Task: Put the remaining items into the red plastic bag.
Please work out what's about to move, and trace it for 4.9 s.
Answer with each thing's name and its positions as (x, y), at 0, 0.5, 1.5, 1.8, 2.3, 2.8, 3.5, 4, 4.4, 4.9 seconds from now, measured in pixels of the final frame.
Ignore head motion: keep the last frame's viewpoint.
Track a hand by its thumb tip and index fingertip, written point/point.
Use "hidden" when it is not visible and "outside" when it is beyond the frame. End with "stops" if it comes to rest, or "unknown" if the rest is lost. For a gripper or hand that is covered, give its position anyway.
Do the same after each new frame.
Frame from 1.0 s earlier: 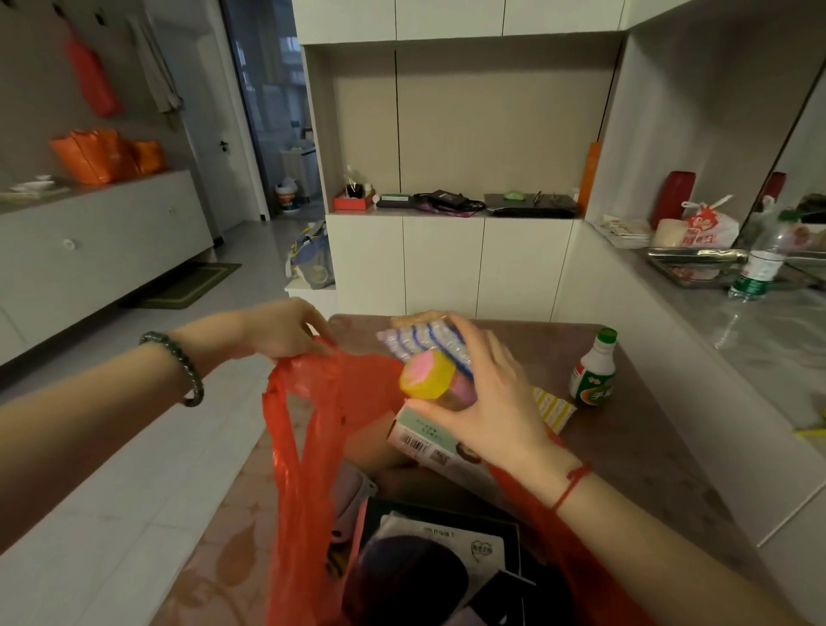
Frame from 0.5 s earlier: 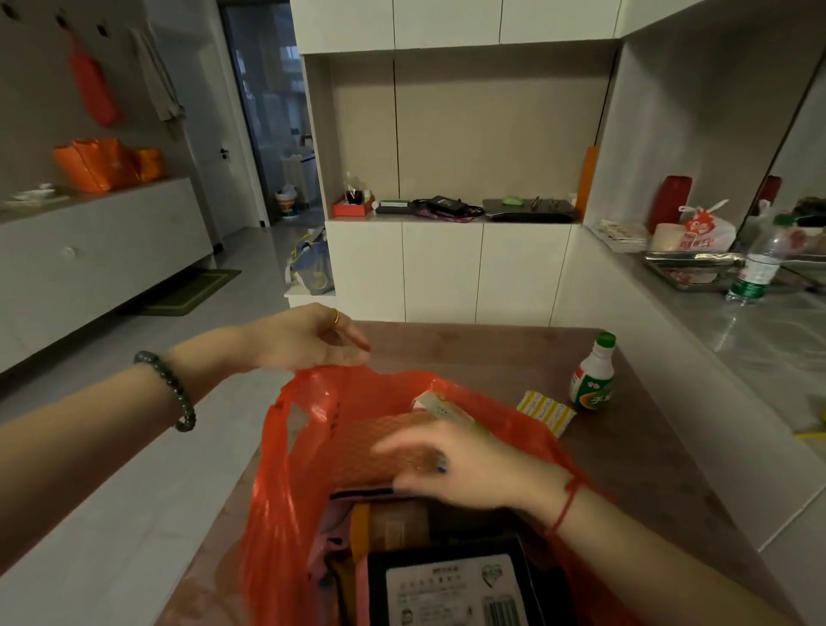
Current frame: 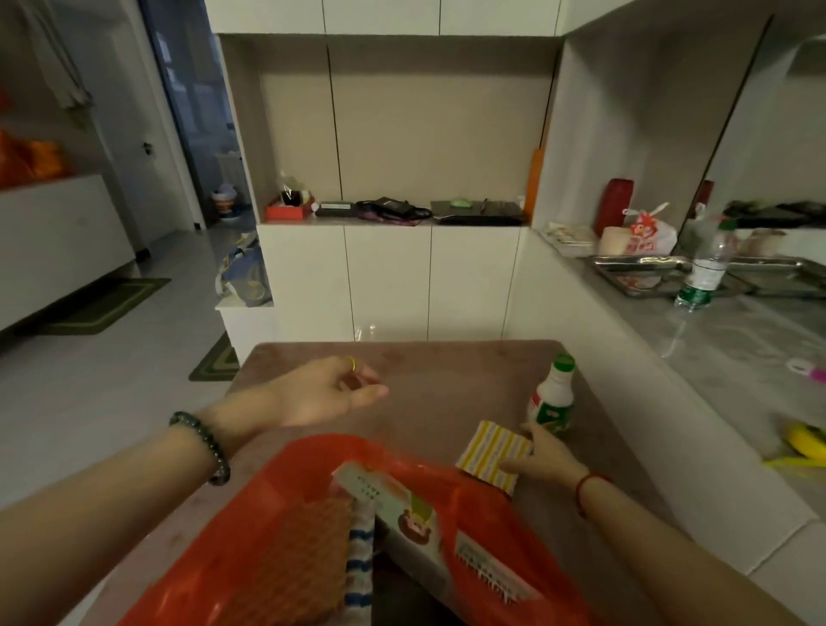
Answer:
red plastic bag: (374, 555) (382, 589) (388, 607) (406, 567) (422, 564) (422, 564) outside outside outside outside
yellow striped sponge: (494, 456) (502, 460) outside outside stops
white bottle with green cap: (552, 398) (552, 398) (552, 398) (552, 398) (551, 397) (570, 329) hidden outside outside outside
left hand: (389, 391)/(386, 385) (418, 554)/(479, 485) (571, 474)/(572, 480) (534, 402)/(539, 422) (535, 370)/(519, 346) (581, 388)/(537, 307) outside outside/(173, 625) (110, 587)/(178, 598) outside/(41, 515)
right hand: (495, 464)/(520, 427) (488, 464)/(508, 458) outside/(445, 561) (527, 436)/(514, 420) (543, 378)/(555, 363) (556, 282)/(577, 241) outside outside (573, 560)/(628, 483) (654, 455)/(720, 524)

